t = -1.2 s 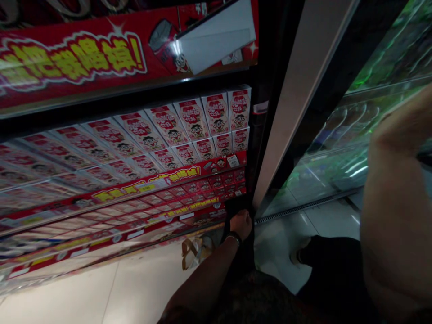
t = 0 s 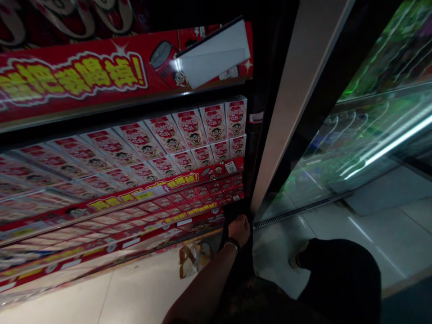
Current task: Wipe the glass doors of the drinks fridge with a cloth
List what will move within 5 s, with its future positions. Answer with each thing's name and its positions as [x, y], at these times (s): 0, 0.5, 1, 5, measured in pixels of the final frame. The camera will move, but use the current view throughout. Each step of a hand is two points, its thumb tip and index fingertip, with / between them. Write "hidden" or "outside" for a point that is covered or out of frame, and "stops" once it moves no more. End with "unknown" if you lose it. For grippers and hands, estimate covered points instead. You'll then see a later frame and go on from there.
left hand: [248, 221]/[247, 222] [243, 220]/[248, 220] [313, 55]/outside unknown

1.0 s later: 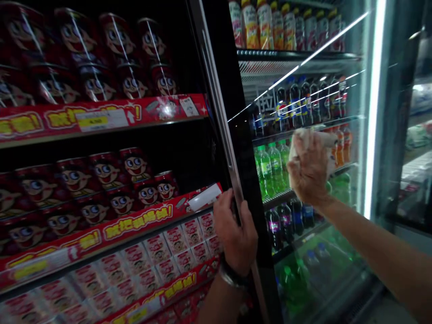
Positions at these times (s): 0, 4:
white cleaning cloth: [316, 149] [296, 107]
left hand: [244, 205]/[233, 192] [241, 149]/[229, 149]
right hand: [284, 157]/[286, 133] [276, 126]/[279, 99]

